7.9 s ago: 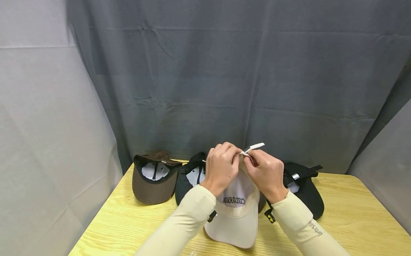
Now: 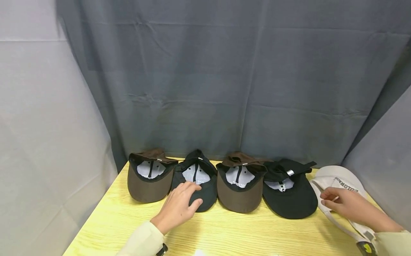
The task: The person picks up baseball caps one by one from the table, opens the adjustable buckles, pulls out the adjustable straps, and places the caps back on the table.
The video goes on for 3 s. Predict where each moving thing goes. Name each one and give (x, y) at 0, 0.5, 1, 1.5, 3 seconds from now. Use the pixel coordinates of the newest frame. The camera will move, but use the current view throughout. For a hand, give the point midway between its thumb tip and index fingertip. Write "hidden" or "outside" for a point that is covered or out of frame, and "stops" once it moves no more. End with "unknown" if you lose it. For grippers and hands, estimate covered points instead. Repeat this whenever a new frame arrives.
right hand: (324, 199) (306, 180) (302, 171) (299, 170) (306, 156)

